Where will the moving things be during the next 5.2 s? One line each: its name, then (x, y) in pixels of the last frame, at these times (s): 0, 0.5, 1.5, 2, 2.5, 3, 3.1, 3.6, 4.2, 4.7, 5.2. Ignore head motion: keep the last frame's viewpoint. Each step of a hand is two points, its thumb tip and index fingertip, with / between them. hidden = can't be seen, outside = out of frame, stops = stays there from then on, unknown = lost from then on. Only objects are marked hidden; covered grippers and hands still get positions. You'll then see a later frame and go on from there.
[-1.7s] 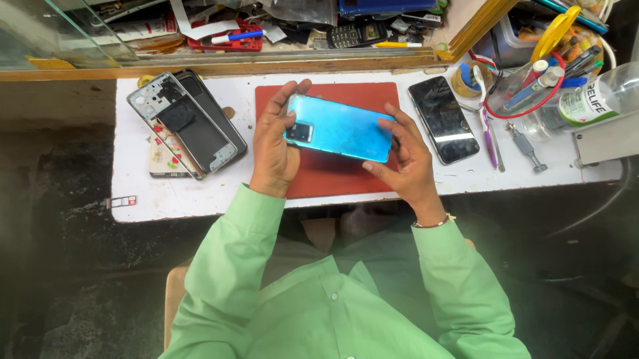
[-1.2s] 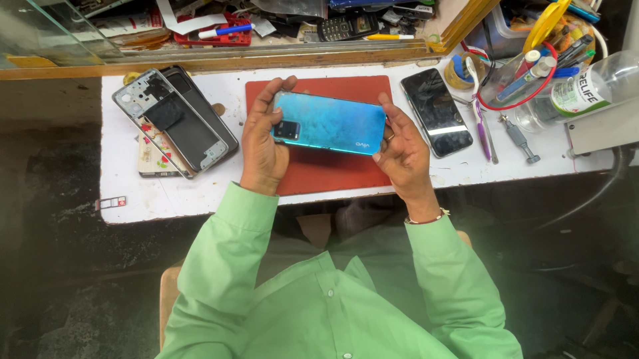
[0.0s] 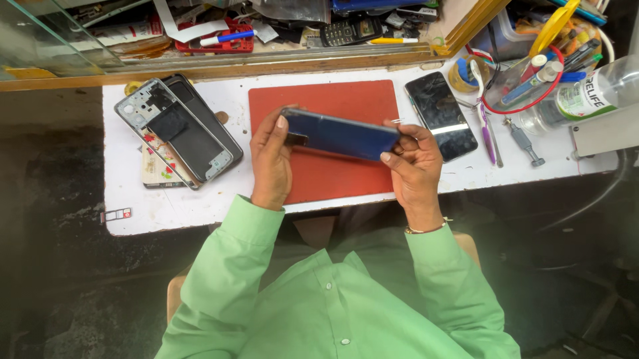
blue smartphone: (339, 135) (322, 145) (326, 136) stops
left hand: (281, 119)/(292, 107) (277, 136)/(277, 130) (274, 108)/(283, 108) (281, 108)/(287, 104) stops
right hand: (384, 157)/(402, 126) (381, 150)/(393, 134) (396, 122)/(395, 116) (357, 121)/(353, 116) (356, 121)/(355, 117) (355, 120)/(354, 117) (356, 120)/(355, 116) (358, 119)/(353, 114) (349, 120)/(351, 119) (337, 114)/(335, 111) (336, 114)/(337, 112)

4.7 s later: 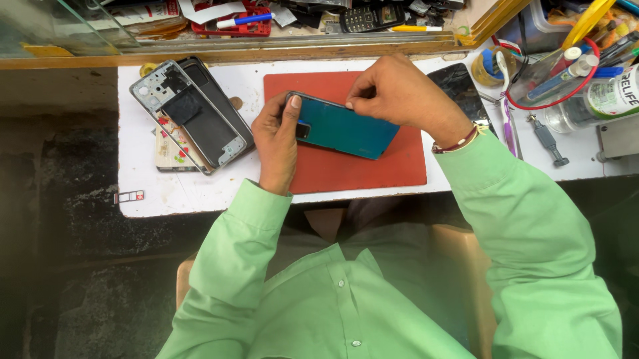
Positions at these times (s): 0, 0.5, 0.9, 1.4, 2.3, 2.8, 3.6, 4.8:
small thin metal pry blade: hidden hidden (412, 116) (409, 113) (424, 106) (344, 109) (339, 110) (338, 116)
left hand: (296, 100)/(299, 94) (296, 99)/(301, 93) (301, 107)/(297, 104) (320, 129)/(302, 114) (321, 120)/(305, 107) (325, 117)/(306, 103) (326, 116)/(307, 105) (326, 122)/(309, 109)
right hand: (353, 104)/(351, 101) (352, 104)/(354, 102) (419, 104)/(423, 98) (407, 122)/(413, 116) (425, 112)/(423, 103) (352, 109)/(345, 96) (346, 109)/(344, 106) (346, 117)/(344, 113)

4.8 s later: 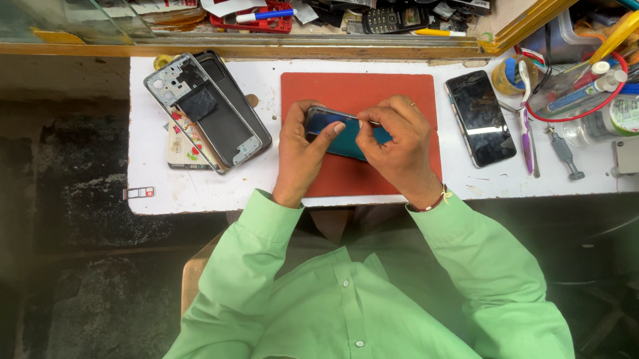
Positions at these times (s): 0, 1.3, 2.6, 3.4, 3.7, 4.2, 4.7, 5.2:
small thin metal pry blade: (356, 120) hidden hidden hidden hidden hidden hidden (376, 130)
right hand: (364, 121)/(363, 117) (363, 124)/(358, 117) (369, 140)/(360, 126) (370, 129)/(366, 118) (373, 135)/(368, 129) (377, 138)/(366, 129) (383, 139)/(374, 133) (386, 135)/(380, 126)

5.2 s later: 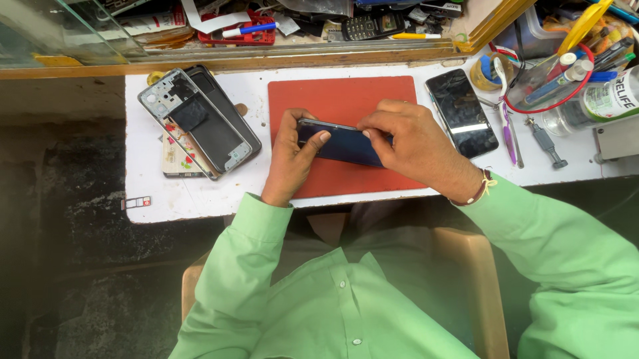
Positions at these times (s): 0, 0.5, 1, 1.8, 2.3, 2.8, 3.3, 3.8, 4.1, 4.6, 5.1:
blue smartphone: (349, 144) (350, 143) (345, 143) (343, 142) (351, 136) (349, 132) (341, 113) (356, 104) (352, 103) (355, 113) (363, 129)
small thin metal pry blade: (360, 130) (363, 134) (346, 131) (342, 128) (387, 110) (398, 116) (397, 93) (396, 58) (388, 52) (389, 75) (388, 117)
left hand: (328, 133)/(314, 120) (329, 137)/(316, 122) (330, 136)/(317, 120) (330, 135)/(316, 120) (309, 125)/(307, 100) (294, 128)/(302, 100) (333, 84)/(325, 64) (374, 68)/(373, 49) (370, 67)/(369, 49) (372, 90)/(371, 70) (368, 127)/(371, 104)
right hand: (370, 133)/(364, 126) (371, 136)/(368, 129) (354, 137)/(353, 130) (350, 132)/(347, 125) (393, 110)/(392, 107) (404, 117)/(401, 113) (388, 135)/(385, 131) (405, 62)/(407, 55) (394, 54)/(395, 46) (395, 77)/(396, 68) (399, 121)/(392, 112)

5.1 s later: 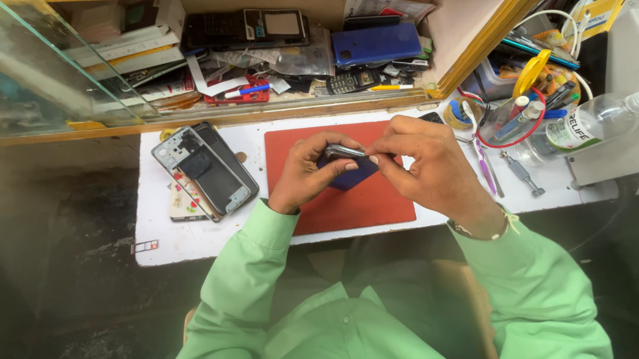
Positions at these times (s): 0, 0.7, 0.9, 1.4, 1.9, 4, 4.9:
blue smartphone: (348, 167) (352, 159) (353, 159) (346, 169) (342, 167) (334, 163) (332, 165)
small thin metal pry blade: (367, 156) (372, 134) (371, 140) (368, 155) (369, 152) (354, 127) (342, 125)
left hand: (353, 165)/(354, 145) (362, 144)/(360, 129) (360, 143)/(360, 127) (350, 164)/(348, 146) (343, 159)/(340, 142) (308, 123)/(319, 110) (318, 133)/(313, 116)
right hand: (377, 159)/(370, 151) (381, 142)/(377, 135) (386, 141)/(383, 136) (383, 164)/(373, 156) (382, 156)/(375, 149) (362, 130)/(360, 121) (346, 130)/(346, 122)

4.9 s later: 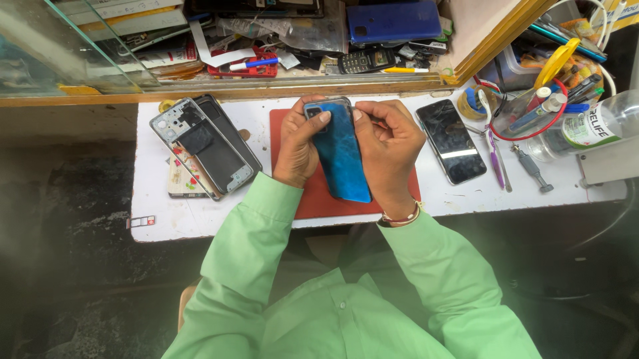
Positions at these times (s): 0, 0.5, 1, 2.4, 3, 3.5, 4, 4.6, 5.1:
blue smartphone: (338, 150) (336, 150) (335, 149) (334, 149) (337, 147) (327, 151) (344, 140) (376, 150) (367, 148)
small thin metal pry blade: (353, 108) hidden hidden hidden hidden hidden hidden (398, 115) (383, 117)
left hand: (326, 115)/(321, 97) (323, 120)/(320, 101) (327, 121)/(320, 102) (325, 121)/(316, 104) (321, 118)/(312, 100) (304, 107)/(306, 101) (303, 108)/(307, 104) (323, 141)/(328, 131) (316, 137)/(323, 137)
right hand: (357, 113)/(358, 105) (352, 115)/(353, 109) (354, 117)/(353, 109) (353, 120)/(351, 116) (353, 131)/(350, 120) (342, 136)/(342, 128) (370, 135)/(373, 132) (402, 118)/(402, 114) (387, 120)/(386, 118)

